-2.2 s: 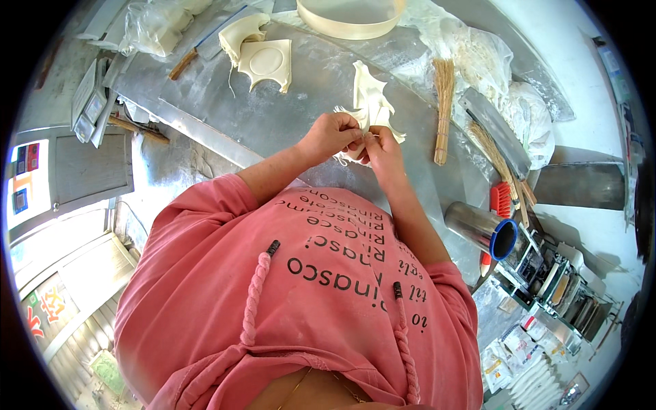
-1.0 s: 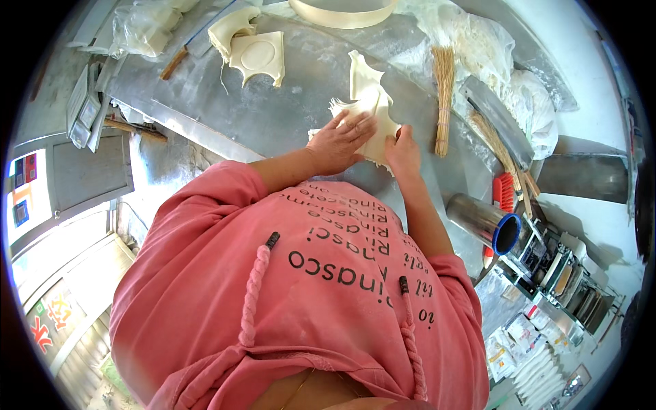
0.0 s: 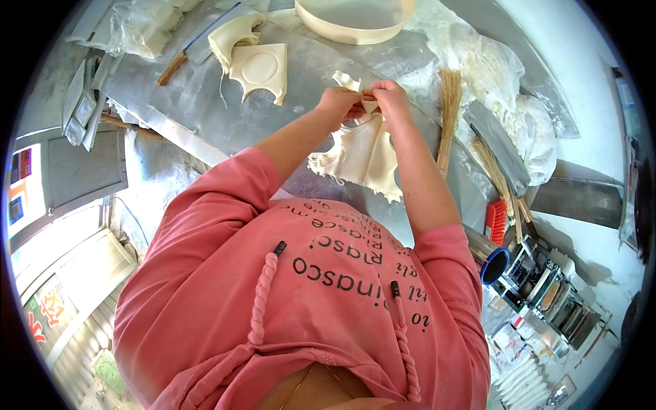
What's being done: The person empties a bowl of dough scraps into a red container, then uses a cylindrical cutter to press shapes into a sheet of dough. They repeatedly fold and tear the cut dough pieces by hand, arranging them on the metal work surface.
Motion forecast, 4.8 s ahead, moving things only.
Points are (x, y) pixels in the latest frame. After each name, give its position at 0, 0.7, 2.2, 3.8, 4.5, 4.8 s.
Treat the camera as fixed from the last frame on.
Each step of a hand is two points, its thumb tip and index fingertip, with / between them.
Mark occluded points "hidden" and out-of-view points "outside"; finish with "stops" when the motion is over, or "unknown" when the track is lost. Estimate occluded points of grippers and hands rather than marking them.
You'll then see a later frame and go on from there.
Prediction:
folded stack of dough scraps: (230, 35) (230, 35) (230, 35) (240, 16) (318, 74) (326, 66)
scalloped dough sheet: (361, 97) (382, 136) (363, 151) (350, 152) stops
left hand: (362, 94)/(363, 98) (367, 115)/(369, 121) (363, 167)/(375, 143) (231, 7)/(247, 7) (305, 68)/(293, 55) (322, 77)/(310, 66)
right hand: (374, 90)/(373, 85) (395, 130)/(391, 136) (378, 153)/(394, 131) (276, 66)/(281, 60) (337, 82)/(356, 73) (334, 99)/(338, 91)

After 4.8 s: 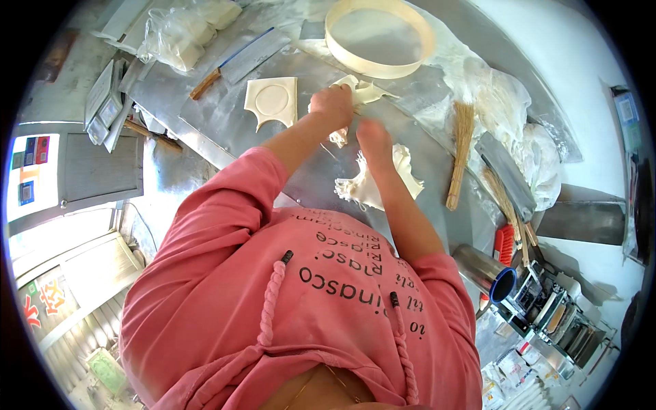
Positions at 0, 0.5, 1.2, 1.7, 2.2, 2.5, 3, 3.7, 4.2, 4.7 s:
folded stack of dough scraps: (354, 97) (339, 100) (350, 107) (351, 93) (351, 93) (334, 100) stops
scalloped dough sheet: hidden hidden (356, 97) (352, 99) (361, 111) (422, 129) (390, 124) (399, 185) (419, 174) (395, 182)
left hand: (350, 107)/(339, 97) (337, 96)/(330, 98) (347, 93)/(345, 92) (341, 110)/(351, 108) (355, 99)/(358, 104) (317, 91)/(320, 94) (377, 123)/(391, 108) (401, 170)/(383, 179) (414, 171)/(422, 155) (391, 185)/(383, 187)
right hand: (360, 129)/(364, 122) (360, 127)/(357, 122) (359, 111)/(357, 111) (353, 99)/(355, 104) (375, 100)/(369, 101) (432, 128)/(425, 128) (446, 168)/(440, 162) (418, 183)/(412, 184) (422, 183)/(414, 180) (398, 187)/(394, 182)

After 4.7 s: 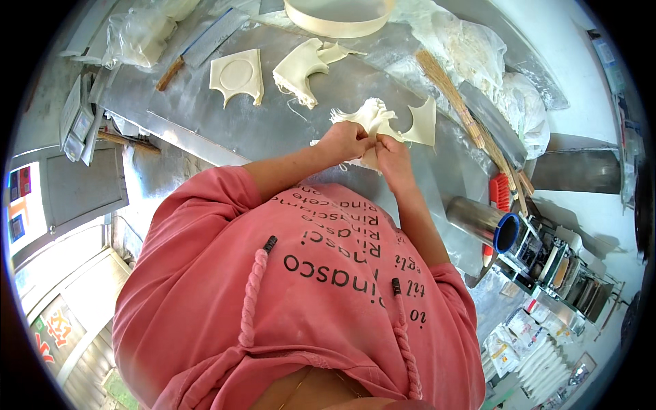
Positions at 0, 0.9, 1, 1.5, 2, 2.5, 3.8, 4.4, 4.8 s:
folded stack of dough scraps: (299, 67) (299, 67) (299, 67) (299, 67) (299, 67) (299, 67) (315, 65) (299, 68) (299, 68)
scalloped dough sheet: (373, 136) (372, 143) (373, 148) (377, 138) (376, 137) (380, 135) (354, 148) stops
scalloped dough sheet: hidden hidden hidden hidden hidden hidden (315, 50) (373, 121) (367, 132)
left hand: (370, 141)/(362, 145) (365, 139)/(363, 141) (365, 136)/(364, 138) (359, 143)/(361, 131) (351, 160)/(356, 147) (359, 165)/(373, 138) (309, 57)/(305, 55) (370, 120)/(367, 123) (365, 131)/(363, 136)
right hand: (378, 142)/(373, 139) (372, 139)/(372, 143) (377, 136)/(375, 140) (391, 148)/(391, 149) (391, 147)/(391, 149) (386, 165)/(388, 164) (333, 95)/(328, 95) (379, 118)/(380, 120) (375, 135)/(369, 132)

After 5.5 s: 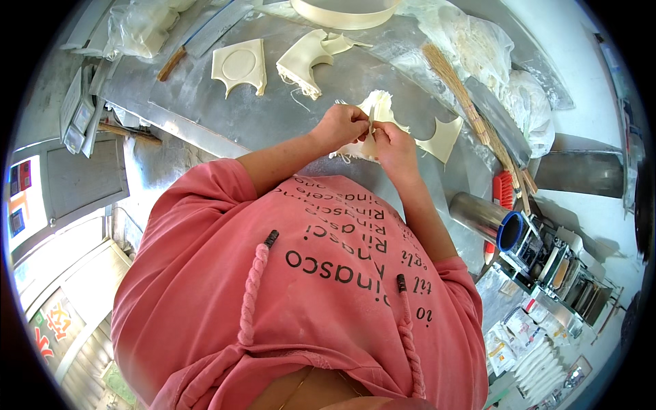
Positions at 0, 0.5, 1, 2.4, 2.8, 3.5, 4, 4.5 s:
scalloped dough sheet: (372, 127) (385, 125) (381, 121) (378, 129) (357, 127) (357, 127) hidden hidden
scalloped dough sheet: hidden hidden hidden hidden (303, 51) (365, 50) (377, 133) (372, 139)
left hand: (367, 126)/(367, 130) (366, 119)/(368, 120) (364, 122)/(371, 116) (350, 145)/(361, 134) (300, 52)/(294, 44) (351, 41)/(360, 24) (376, 125)/(370, 122) (371, 123)/(370, 124)
right hand: (379, 129)/(374, 128) (396, 124)/(388, 125) (401, 122)/(395, 125) (410, 170)/(413, 161) (356, 131)/(374, 103) (376, 116)/(383, 98) (389, 126)/(386, 127) (380, 126)/(377, 129)

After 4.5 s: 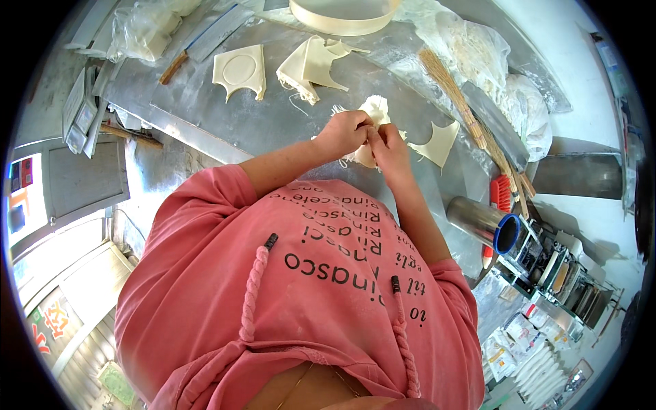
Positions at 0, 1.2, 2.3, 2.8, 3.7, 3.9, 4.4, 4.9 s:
scalloped dough sheet: (369, 143) (373, 132) (378, 134) (377, 130) (369, 132) (369, 132) (355, 134) (355, 134)
scalloped dough sheet: (322, 64) (322, 64) (322, 64) (322, 64) (322, 64) (322, 64) (323, 61) (361, 70)
left hand: (368, 127)/(367, 128) (362, 154)/(373, 142) (358, 138)/(365, 131) (350, 136)/(358, 132) (329, 144)/(334, 142) (329, 150)/(333, 146) (318, 65)/(305, 54) (355, 73)/(347, 53)
right hand: (377, 130)/(373, 133) (376, 151)/(384, 136) (397, 149)/(401, 134) (400, 159)/(396, 149) (397, 160)/(393, 154) (397, 162)/(393, 157) (362, 136)/(376, 108) (377, 111)/(379, 98)

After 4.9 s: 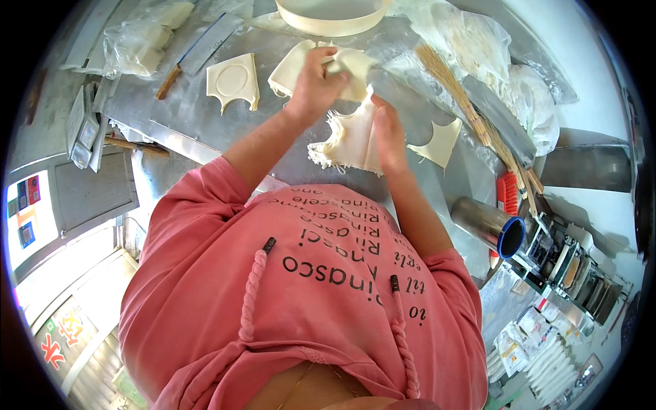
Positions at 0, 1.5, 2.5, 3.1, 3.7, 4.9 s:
scalloped dough sheet: (352, 74) (365, 130) (370, 131) (370, 131) (366, 133) (347, 137)
left hand: (346, 76)/(337, 56) (359, 133)/(356, 134) (349, 132)/(350, 118) (342, 144)/(347, 135) (340, 149)/(336, 146) (298, 50)/(293, 42)
right hand: (372, 114)/(374, 100) (372, 135)/(371, 134) (392, 133)/(392, 142) (393, 140)/(396, 139) (387, 144)/(396, 131) (348, 139)/(363, 108)

